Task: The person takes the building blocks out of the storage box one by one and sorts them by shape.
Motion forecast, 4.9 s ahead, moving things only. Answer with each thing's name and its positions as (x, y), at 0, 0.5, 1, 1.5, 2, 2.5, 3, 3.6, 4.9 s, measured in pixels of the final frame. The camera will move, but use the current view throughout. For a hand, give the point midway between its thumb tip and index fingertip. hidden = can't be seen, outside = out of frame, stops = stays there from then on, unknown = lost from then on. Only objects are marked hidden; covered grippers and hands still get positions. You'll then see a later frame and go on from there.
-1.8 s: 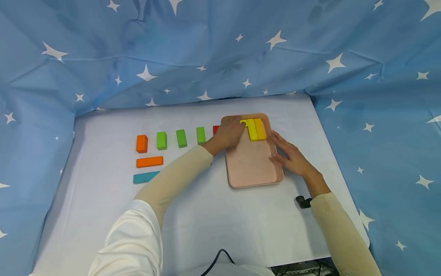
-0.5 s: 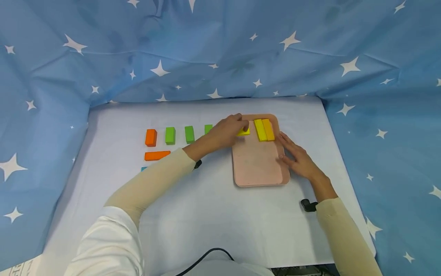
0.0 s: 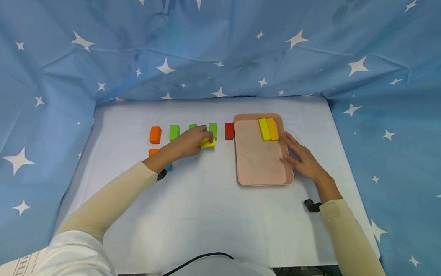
long yellow block: (206, 143) (196, 150) (194, 152) (205, 148) stops
long yellow block: (265, 130) (265, 130) (265, 130) (265, 130) (265, 130) (266, 132) (267, 134) (264, 138) (256, 141)
left hand: (208, 144) (199, 151) (199, 151) (210, 149) (254, 136) (270, 130) (272, 135) (272, 140) (260, 144)

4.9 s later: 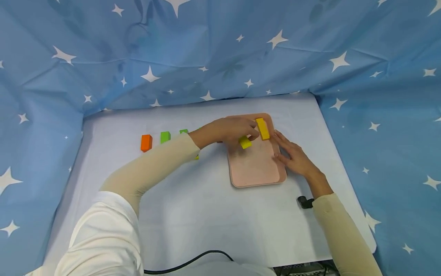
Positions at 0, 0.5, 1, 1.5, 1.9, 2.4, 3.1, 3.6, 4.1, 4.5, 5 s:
long yellow block: (245, 142) (220, 148) (209, 161) (209, 164) stops
long golden-yellow block: (263, 129) (263, 129) (263, 129) (263, 129) (263, 129) (263, 129) (263, 129) (267, 135) (261, 136) (260, 142) (243, 146)
left hand: (249, 144) (223, 148) (213, 162) (214, 165) (214, 166) (216, 166) (253, 143) (271, 133) (270, 135) (266, 142) (249, 149)

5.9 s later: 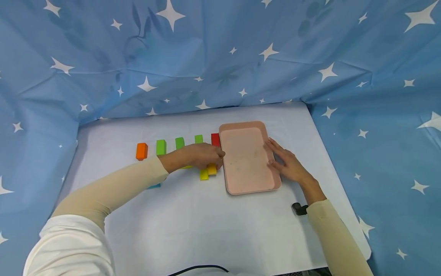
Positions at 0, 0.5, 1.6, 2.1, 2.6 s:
left hand: (216, 168) (219, 171) (221, 172) (219, 170) (193, 172)

